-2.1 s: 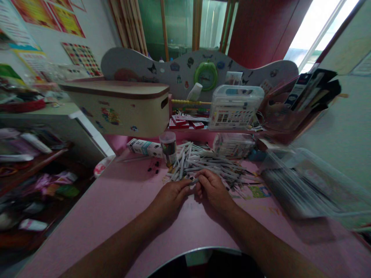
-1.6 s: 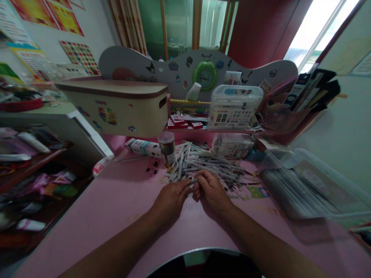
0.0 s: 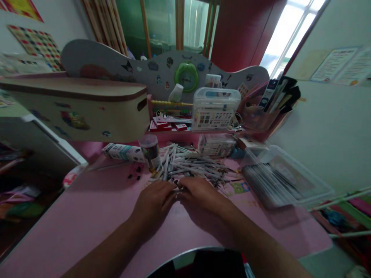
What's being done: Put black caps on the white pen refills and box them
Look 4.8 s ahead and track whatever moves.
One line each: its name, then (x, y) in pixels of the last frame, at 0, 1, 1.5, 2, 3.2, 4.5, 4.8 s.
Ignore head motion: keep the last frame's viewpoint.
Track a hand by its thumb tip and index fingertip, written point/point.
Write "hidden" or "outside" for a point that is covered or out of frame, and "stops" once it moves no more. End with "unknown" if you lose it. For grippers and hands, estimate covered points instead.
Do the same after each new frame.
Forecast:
white pen refill: hidden hidden hidden hidden (164, 175) (166, 176) (174, 177)
left hand: (176, 194)/(179, 190) (155, 175)/(155, 168) (156, 175)/(156, 169) unknown

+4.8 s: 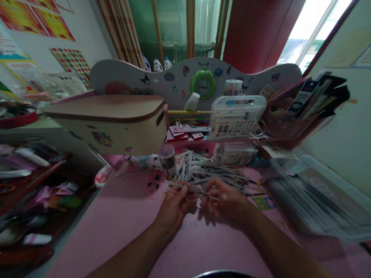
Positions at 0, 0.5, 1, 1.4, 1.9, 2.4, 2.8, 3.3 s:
white pen refill: (192, 192) (189, 192) (170, 181) (166, 179) (168, 180) (172, 182) (177, 184) (181, 187)
left hand: (190, 186)/(188, 187) (195, 191)/(192, 192) (176, 179)/(176, 182) (170, 176)/(174, 179) (172, 176)/(177, 180) (176, 180)/(182, 185) (185, 182)/(181, 182) (191, 187)/(187, 185)
right hand: (218, 199)/(209, 192) (200, 198)/(209, 197) (201, 195)/(199, 194) (205, 196)/(200, 195) (199, 195)/(198, 196) (202, 198)/(202, 200) (203, 193)/(199, 191) (201, 192)/(203, 188)

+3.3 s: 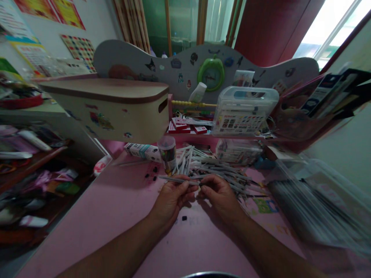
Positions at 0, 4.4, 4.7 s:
white pen refill: (180, 181) (187, 180) (185, 178)
right hand: (200, 188)/(203, 184) (207, 184)/(204, 182) unknown

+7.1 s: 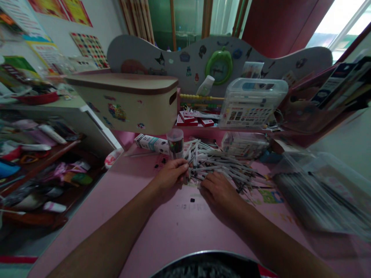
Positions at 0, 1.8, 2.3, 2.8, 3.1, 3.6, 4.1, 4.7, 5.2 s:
white pen refill: (187, 164) (199, 172) (205, 174) (206, 177) (207, 177) (207, 174) (207, 179) (214, 192) hidden
left hand: (192, 166)/(192, 167) (204, 181)/(206, 186) (205, 183)/(208, 189) (205, 183)/(213, 182) (203, 186)/(208, 180) (203, 184)/(210, 177) (203, 188)/(208, 182) (210, 196)/(216, 189) (191, 181)/(195, 177)
right hand: (200, 188)/(203, 193) (219, 167)/(221, 163) (213, 171)/(215, 165) unknown

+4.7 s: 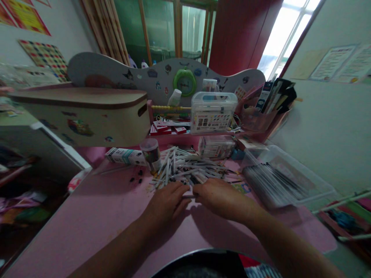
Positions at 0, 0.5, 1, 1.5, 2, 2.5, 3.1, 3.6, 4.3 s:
left hand: (187, 199)/(192, 191) (167, 188)/(172, 183) (152, 185)/(160, 179) (154, 183)/(162, 177) (155, 182)/(161, 179) (160, 185)/(171, 177) (166, 177)/(170, 178) (158, 177)/(157, 178) (161, 182)/(162, 181)
right hand: (199, 197)/(197, 201) (277, 174)/(290, 181) (275, 171)/(281, 175) (217, 208)/(213, 209) (189, 180)/(187, 183) (185, 189)/(185, 190) (187, 187)/(185, 190) (184, 190)/(184, 191) (191, 185)/(194, 183)

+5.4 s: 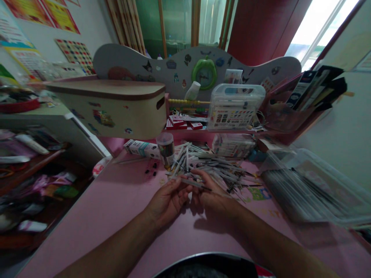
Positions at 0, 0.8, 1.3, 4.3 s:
white pen refill: (190, 182) (178, 174) (183, 176) (168, 176)
left hand: (180, 180)/(183, 177) (173, 175)/(174, 172) (176, 177)/(177, 173) (165, 169)/(167, 170)

